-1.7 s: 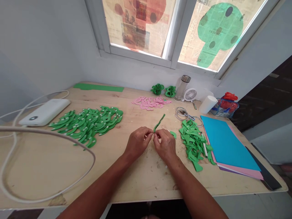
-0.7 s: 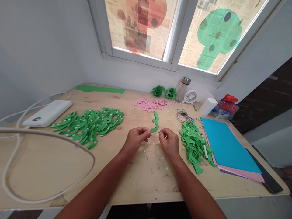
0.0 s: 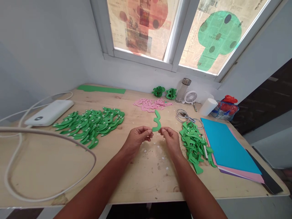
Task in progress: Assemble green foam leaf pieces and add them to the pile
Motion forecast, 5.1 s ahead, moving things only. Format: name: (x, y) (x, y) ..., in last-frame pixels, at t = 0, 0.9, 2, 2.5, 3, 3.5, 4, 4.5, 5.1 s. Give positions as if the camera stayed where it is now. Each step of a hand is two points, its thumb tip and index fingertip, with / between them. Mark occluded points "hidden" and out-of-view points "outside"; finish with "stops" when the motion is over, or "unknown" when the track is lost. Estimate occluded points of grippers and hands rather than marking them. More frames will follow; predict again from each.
green foam leaf piece: (157, 121) (159, 123) (160, 124) (160, 124) (161, 124) (157, 125) (156, 126) (154, 130) (156, 128)
left hand: (153, 132)/(153, 133) (154, 133)/(154, 135) (156, 134)/(156, 137) (156, 135)/(155, 138) (154, 132)/(154, 137) (155, 135)/(154, 138) (154, 137)/(153, 139) (152, 131)/(153, 132) (151, 130)/(151, 131)
right hand: (162, 131)/(159, 131) (160, 132)/(160, 133) (157, 135)/(157, 136) (157, 135)/(157, 136) (158, 135)/(157, 134) (156, 136)/(155, 137) (157, 135)/(154, 133) (152, 139)/(150, 140) (157, 134)/(154, 136)

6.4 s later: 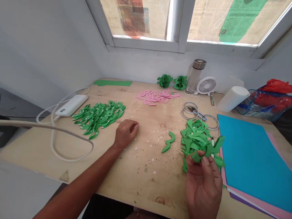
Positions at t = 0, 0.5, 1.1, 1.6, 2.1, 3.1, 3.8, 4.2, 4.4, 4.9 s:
green foam leaf piece: (209, 150) (206, 148) (197, 144) (162, 159) (145, 170) (136, 180) (139, 142) (140, 133) (140, 130) (140, 134)
green foam leaf piece with white adhesive dots: (168, 142) (168, 142) (171, 142) (145, 160) (132, 169) (113, 175) (134, 148) (139, 132) (139, 131) (140, 134)
left hand: (137, 126)/(138, 126) (137, 126)/(137, 126) (161, 149)/(162, 152) (129, 161)/(131, 166) (114, 162)/(118, 162) (107, 176)/(113, 173) (126, 149)/(129, 150) (133, 131)/(135, 134) (135, 130)/(136, 134) (136, 132)/(136, 136)
right hand: (203, 158)/(206, 156) (202, 156)/(204, 154) (194, 151)/(192, 149) (160, 172)/(157, 169) (141, 183)/(139, 178) (132, 193)/(129, 188) (137, 155)/(134, 157) (137, 138)/(137, 139) (137, 136)/(137, 138) (137, 139)/(137, 140)

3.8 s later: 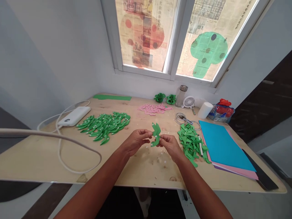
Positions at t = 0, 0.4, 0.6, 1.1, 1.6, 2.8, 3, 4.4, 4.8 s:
green foam leaf piece with white adhesive dots: (155, 135) (154, 128) stops
left hand: (153, 134)/(153, 136) (152, 127)/(151, 130) (152, 127)/(151, 130) (151, 129)/(151, 132) (152, 128)/(151, 132) (152, 128)/(150, 130) (152, 127)/(150, 130) (152, 128)/(149, 130) (152, 128)/(149, 127)
right hand: (158, 139)/(155, 142) (153, 131)/(151, 135) (153, 131)/(150, 134) (152, 134)/(150, 136) stops

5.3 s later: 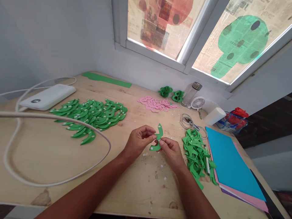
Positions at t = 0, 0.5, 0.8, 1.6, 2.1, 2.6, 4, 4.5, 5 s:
green foam leaf piece: (159, 137) (160, 139) (160, 140) (161, 140) (161, 140) (161, 140) (156, 142) stops
green foam leaf piece with white adhesive dots: (158, 138) (160, 140) (160, 140) (160, 141) (161, 141) (161, 141) (156, 143) stops
left hand: (158, 137)/(156, 134) (159, 139)/(159, 138) (160, 139)/(160, 139) (161, 139)/(160, 138) (161, 142)/(161, 138) (160, 142)/(161, 139) (158, 137)/(158, 138) stops
right hand: (160, 142)/(155, 144) (161, 141)/(159, 147) (161, 141)/(159, 148) (161, 141)/(159, 148) (162, 140)/(160, 148) (162, 140)/(160, 148) (157, 144)/(156, 151) stops

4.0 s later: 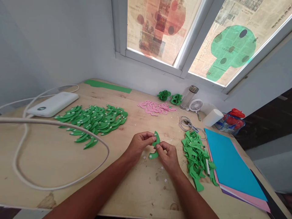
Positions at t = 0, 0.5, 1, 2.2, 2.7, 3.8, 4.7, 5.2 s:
green foam leaf piece: (156, 144) (156, 144) (155, 144) (156, 152) (156, 152) (156, 152) (155, 148) (157, 156)
green foam leaf piece with white adhesive dots: (156, 145) (155, 145) (154, 145) (155, 154) (155, 154) (155, 154) (155, 149) (157, 156)
left hand: (157, 139)/(158, 140) (157, 138)/(156, 140) (157, 138)/(156, 140) (159, 146)/(159, 150) (159, 146)/(160, 150) (159, 146)/(160, 149) (160, 142)/(158, 143) (157, 142)/(160, 139)
right hand: (157, 146)/(156, 153) (156, 147)/(155, 154) (156, 146)/(154, 152) (162, 144)/(159, 145) (162, 144)/(159, 145) (162, 143)/(160, 145) (159, 144)/(157, 149) (160, 147)/(159, 152)

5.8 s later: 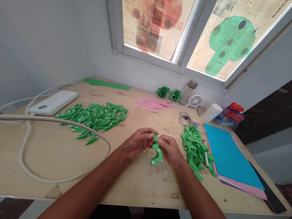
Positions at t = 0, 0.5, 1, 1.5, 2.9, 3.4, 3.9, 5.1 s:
green foam leaf piece: (157, 149) (156, 149) (155, 149) (156, 147) (157, 144) (155, 139) (153, 136) (156, 133)
green foam leaf piece with white adhesive dots: (157, 150) (156, 150) (155, 150) (156, 148) (157, 145) (155, 140) (153, 136) (156, 134)
left hand: (155, 136)/(157, 135) (154, 136)/(157, 134) (155, 136)/(157, 135) (156, 135)/(159, 134) (154, 132)/(158, 131) (156, 134)/(155, 136) (153, 130)/(151, 130) (158, 135)/(157, 138)
right hand: (158, 141)/(157, 145) (157, 141)/(156, 146) (157, 142)/(156, 146) (157, 140)/(157, 145) (159, 137)/(159, 143) (164, 135)/(162, 133) (164, 134)/(161, 134) (161, 138)/(162, 130)

